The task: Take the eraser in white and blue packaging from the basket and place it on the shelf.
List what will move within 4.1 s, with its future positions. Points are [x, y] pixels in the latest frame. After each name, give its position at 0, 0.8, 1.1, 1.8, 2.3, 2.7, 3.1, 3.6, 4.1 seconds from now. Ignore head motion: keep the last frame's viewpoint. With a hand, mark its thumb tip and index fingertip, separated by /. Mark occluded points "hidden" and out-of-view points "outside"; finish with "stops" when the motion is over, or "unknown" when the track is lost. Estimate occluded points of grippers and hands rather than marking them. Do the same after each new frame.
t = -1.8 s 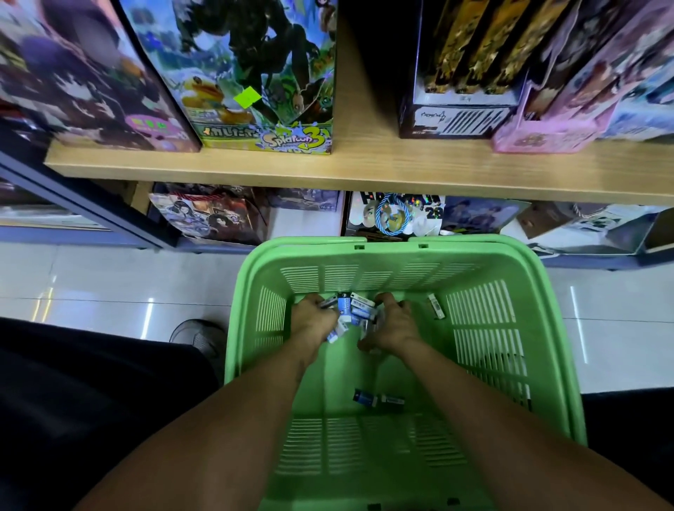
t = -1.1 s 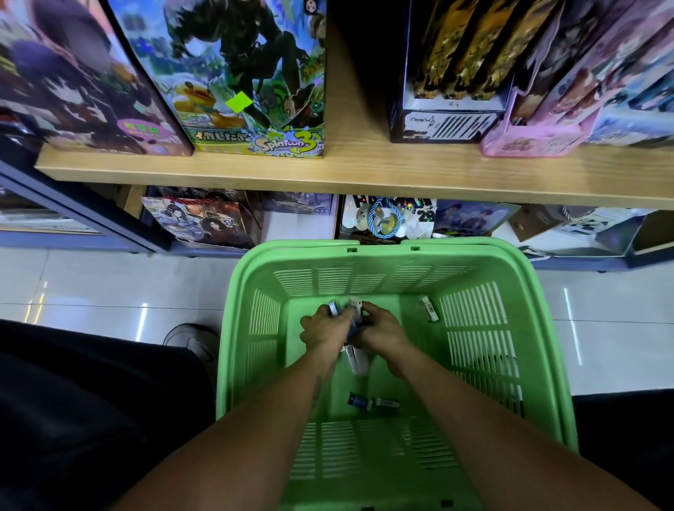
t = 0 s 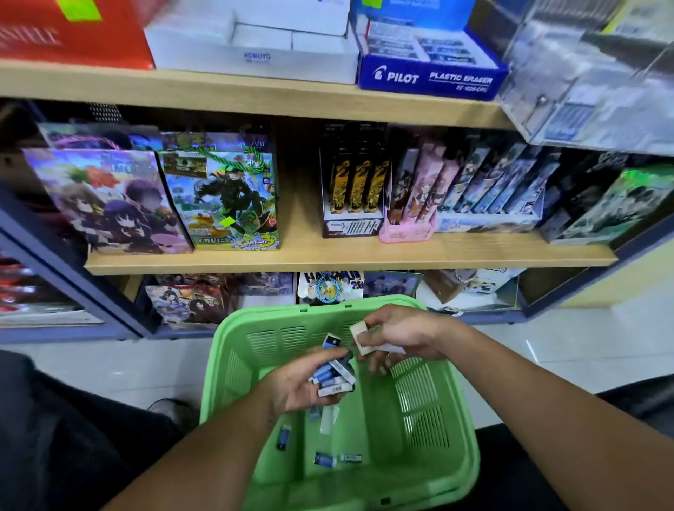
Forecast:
white eraser with black logo: [361, 337] [405, 172] outside outside outside outside stops
plain white eraser: [390, 348] [448, 191] [580, 24] hidden hidden outside outside outside outside
lilac eraser: hidden [380, 204] [438, 44] hidden hidden hidden hidden hidden outside
white eraser with small label: [335, 389] [346, 211] [388, 56] outside outside outside outside outside outside
light blue and white eraser with black end: [330, 343] [337, 153] outside outside outside outside outside outside outside
left hand: [350, 355]/[349, 366] [374, 178]/[374, 171] outside outside outside outside outside outside outside
right hand: [360, 340]/[358, 343] [402, 192]/[398, 154] [506, 7]/outside outside outside outside outside outside outside

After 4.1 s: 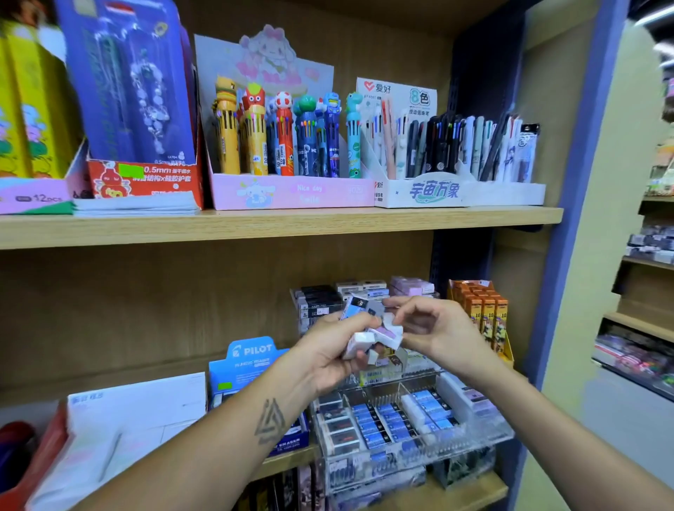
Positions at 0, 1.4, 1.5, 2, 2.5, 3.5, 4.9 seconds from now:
plain white eraser: [392, 327] [141, 446] [140, 445] [133, 437] hidden hidden hidden
lilac eraser: [383, 336] hidden hidden [75, 411] [130, 412] [357, 371] [459, 374]
white eraser with small label: [359, 343] [80, 426] [83, 431] [47, 443] [103, 437] [305, 396] [418, 396]
light blue and white eraser with black end: [356, 308] [50, 385] [54, 385] [20, 393] [73, 402] [289, 356] [402, 356]
left hand: [383, 330]/[378, 328] [97, 385]/[92, 383] [93, 388]/[95, 386] [70, 392]/[66, 392] [116, 391]/[117, 397] [327, 368]/[317, 363] [424, 376]/[427, 361]
right hand: [395, 344]/[394, 330] [158, 445]/[162, 436] [157, 441]/[159, 432] [152, 431]/[148, 427] [132, 427]/[127, 402] [365, 381]/[360, 366] [471, 372]/[462, 368]

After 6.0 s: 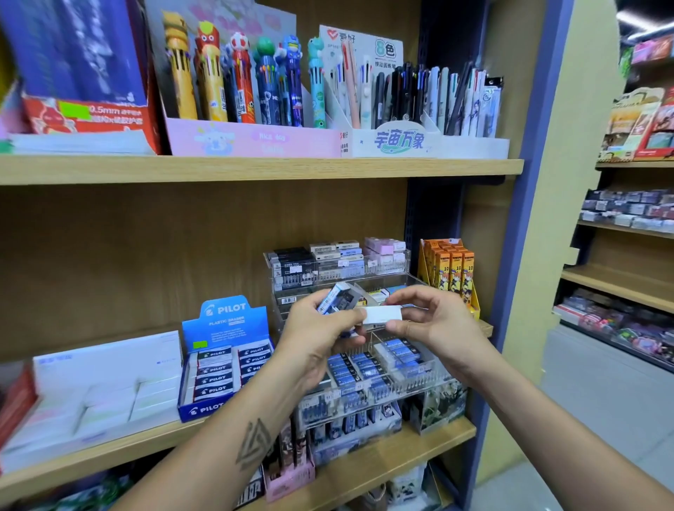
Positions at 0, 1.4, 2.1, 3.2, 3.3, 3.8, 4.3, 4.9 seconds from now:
white eraser with small label: [381, 314] [151, 383] hidden hidden hidden hidden hidden hidden
light blue and white eraser with black end: [334, 298] [24, 342] [43, 359] [120, 334] [126, 338] [295, 321] [416, 342] [397, 350]
gray sleeved eraser: hidden [61, 347] [81, 356] [119, 371] [126, 366] [231, 345] [356, 320] [358, 322]
left hand: [364, 317]/[357, 304] [56, 360]/[66, 356] [73, 373]/[76, 367] [111, 374]/[134, 364] [114, 372]/[138, 359] [231, 354]/[238, 334] [353, 331]/[355, 315] [355, 308]/[365, 317]
right hand: [388, 331]/[387, 308] [159, 377]/[159, 365] [122, 373]/[109, 363] [135, 325]/[128, 310] [140, 335]/[141, 318] [321, 335]/[313, 319] [435, 342]/[429, 335] [413, 347]/[403, 351]

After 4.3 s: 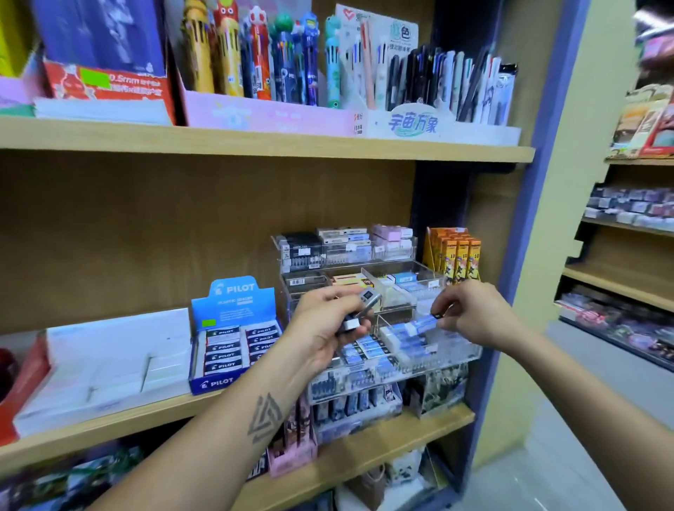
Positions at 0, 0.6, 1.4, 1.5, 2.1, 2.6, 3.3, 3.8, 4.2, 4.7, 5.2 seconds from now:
light blue and white eraser with black end: [423, 325] [405, 332] hidden hidden hidden hidden hidden hidden hidden hidden hidden
small blue and white eraser: hidden hidden [359, 308] [363, 310] [365, 328] [365, 336] hidden hidden hidden hidden hidden
small blue and white eraser: hidden hidden [314, 317] [308, 316] [320, 322] [321, 327] [330, 327] [356, 317] [367, 337] [362, 339] hidden
gray sleeved eraser: [366, 300] [370, 302] [327, 300] [322, 299] [332, 305] [337, 311] [333, 294] [320, 294] [325, 296] stops
left hand: [364, 310]/[366, 296] [367, 288]/[376, 297] [325, 295]/[330, 296] [322, 295]/[324, 298] [331, 303]/[337, 302] [334, 314]/[344, 305] [336, 314]/[341, 308] [326, 306]/[326, 301] [330, 306]/[329, 301] [329, 299]/[333, 311] [322, 290]/[334, 297]
right hand: [442, 325]/[437, 318] [421, 330]/[411, 333] [365, 319]/[366, 302] [372, 319]/[372, 305] [378, 319]/[373, 319] [369, 333]/[366, 329] [342, 309]/[351, 299] [357, 321]/[357, 308] [368, 333]/[368, 325] [348, 322]/[350, 322] [321, 323]/[320, 306]

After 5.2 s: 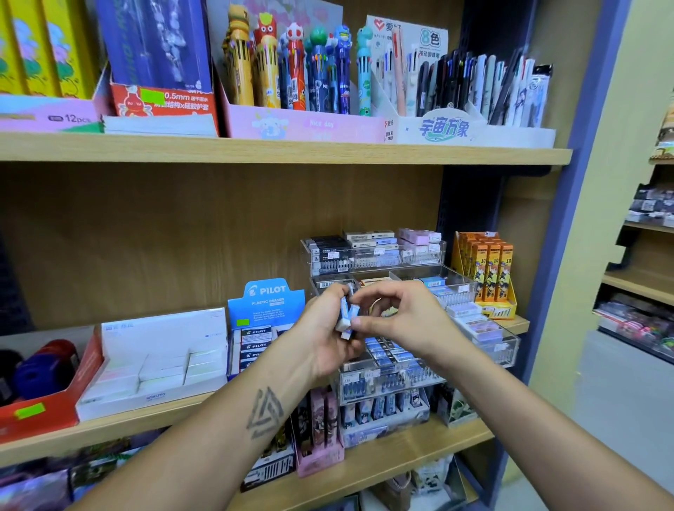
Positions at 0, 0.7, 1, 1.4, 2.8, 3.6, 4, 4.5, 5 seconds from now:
small blue and white eraser: [349, 312] [396, 346] [394, 351] hidden hidden hidden hidden hidden hidden
small blue and white eraser: [344, 329] [350, 324] [353, 326] [363, 321] hidden hidden hidden hidden hidden
gray sleeved eraser: [357, 303] [361, 301] [355, 297] [347, 292] [379, 297] [393, 235] [391, 241] [386, 244] [383, 238]
left hand: [352, 294]/[364, 300] [360, 288]/[364, 308] [354, 312]/[361, 314] [365, 317]/[372, 316] [372, 314]/[376, 303] [356, 262]/[359, 236] [356, 267]/[360, 235] [355, 269]/[360, 235] [345, 267]/[360, 228]
right hand: [352, 326]/[351, 308] [411, 350]/[391, 341] [406, 354]/[400, 346] [376, 329]/[378, 320] [387, 310]/[367, 284] [401, 236]/[398, 229] [403, 235]/[394, 236] [408, 245]/[390, 245] [417, 243]/[392, 238]

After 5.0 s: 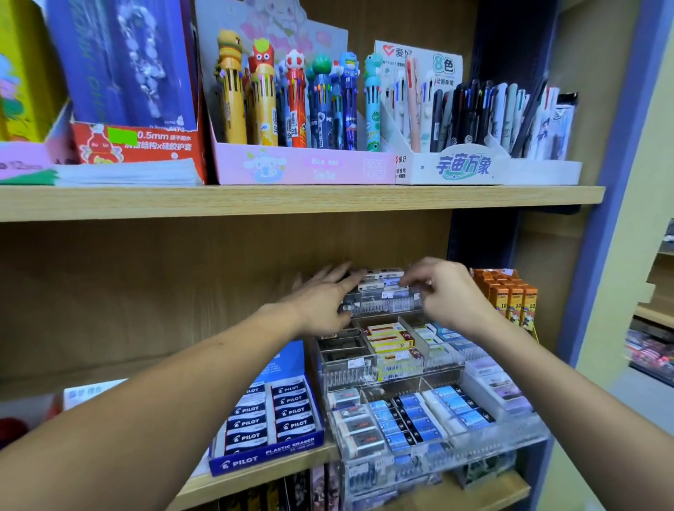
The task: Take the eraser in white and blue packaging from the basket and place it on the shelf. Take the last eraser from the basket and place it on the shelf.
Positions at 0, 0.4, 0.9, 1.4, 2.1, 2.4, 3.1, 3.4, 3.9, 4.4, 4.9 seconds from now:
left hand: [349, 315]/[366, 269] [286, 392]/[305, 367] outside outside outside outside outside outside outside outside outside
right hand: [431, 289]/[403, 282] [319, 427]/[289, 426] outside outside outside outside outside outside outside outside outside

